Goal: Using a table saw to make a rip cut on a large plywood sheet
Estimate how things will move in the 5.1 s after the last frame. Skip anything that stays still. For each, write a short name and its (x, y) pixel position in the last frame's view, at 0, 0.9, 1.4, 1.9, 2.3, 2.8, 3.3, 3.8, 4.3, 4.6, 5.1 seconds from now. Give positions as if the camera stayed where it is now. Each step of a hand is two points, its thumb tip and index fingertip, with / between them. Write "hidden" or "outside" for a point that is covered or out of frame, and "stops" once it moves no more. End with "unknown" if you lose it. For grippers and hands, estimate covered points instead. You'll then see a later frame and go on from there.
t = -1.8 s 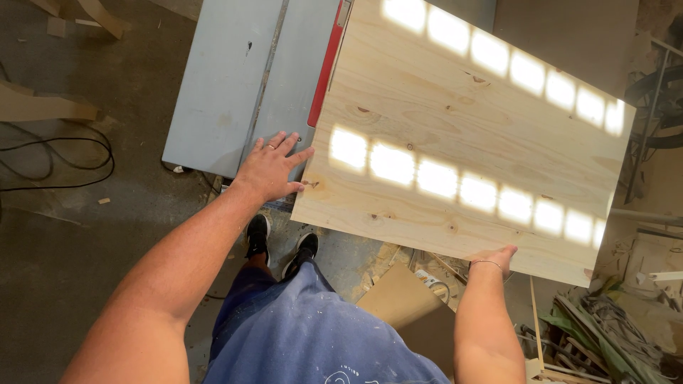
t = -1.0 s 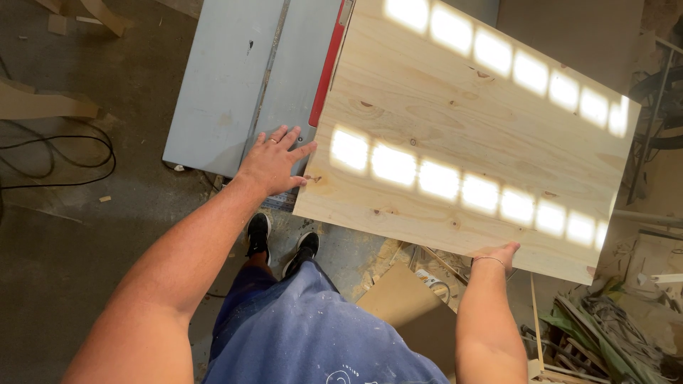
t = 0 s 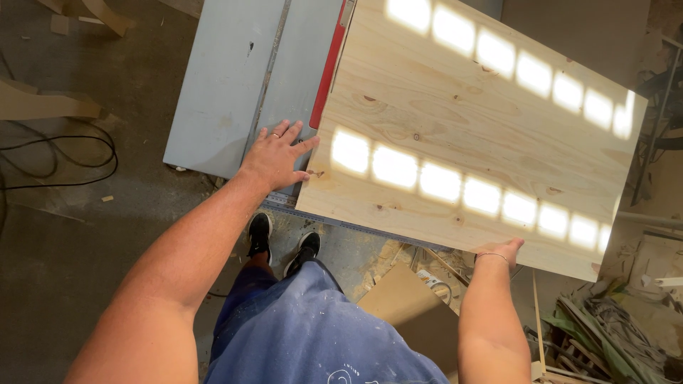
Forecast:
large pale plywood sheet: (463, 134) (464, 130) (463, 128) (464, 127) (463, 127) (462, 127) (460, 127) (466, 127) (473, 122) (468, 119) (473, 122)
left hand: (308, 177)/(318, 139) (308, 172)/(318, 133) (309, 170)/(319, 132) (309, 168)/(320, 130) (309, 167)/(319, 129) (305, 171)/(311, 158) (351, 214)/(348, 178) (354, 213)/(363, 181) (378, 216)/(372, 170) stops
right hand: (518, 236)/(502, 253) (523, 231)/(505, 252) (525, 229)/(505, 251) (524, 229)/(505, 251) (524, 228)/(504, 251) (523, 230)/(502, 251) (525, 227)/(504, 251) (524, 228)/(508, 242) (529, 224)/(513, 242) (531, 222)/(514, 243) (528, 213)/(516, 236)

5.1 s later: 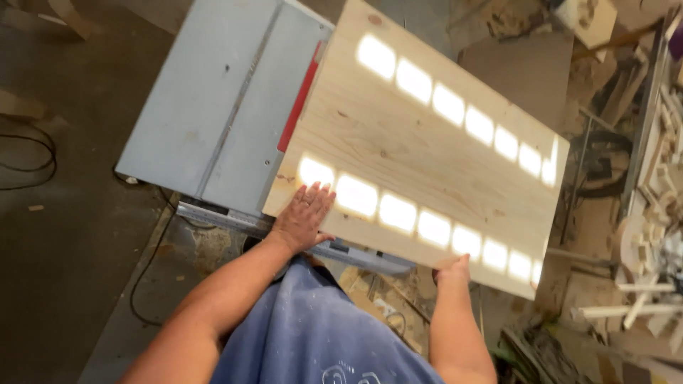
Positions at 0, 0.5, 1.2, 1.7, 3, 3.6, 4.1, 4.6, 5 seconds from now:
large pale plywood sheet: (424, 161) (424, 156) (426, 155) (427, 154) (428, 151) stops
left hand: (332, 240)/(334, 194) (334, 238)/(336, 191) (337, 236)/(338, 190) (339, 234)/(339, 188) (339, 231)/(339, 185) stops

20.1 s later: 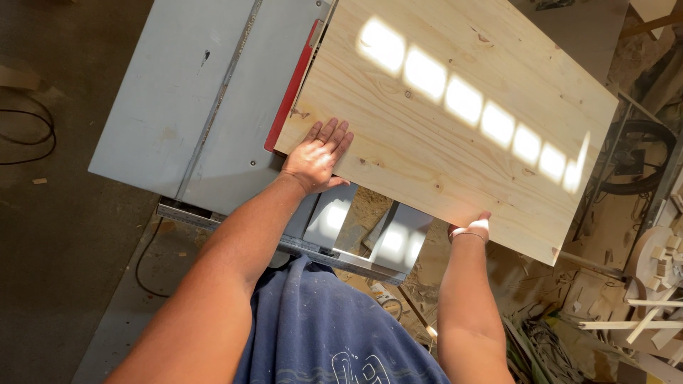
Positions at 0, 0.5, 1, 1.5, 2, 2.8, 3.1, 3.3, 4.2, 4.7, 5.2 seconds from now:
large pale plywood sheet: (450, 105) (450, 103) (450, 102) (451, 101) (451, 99) (451, 96) (451, 95) stops
left hand: (344, 187)/(351, 135) (344, 186)/(351, 134) (344, 184)/(351, 132) (344, 183)/(351, 131) (345, 181)/(352, 129) (347, 178)/(353, 125) (348, 177)/(353, 124) stops

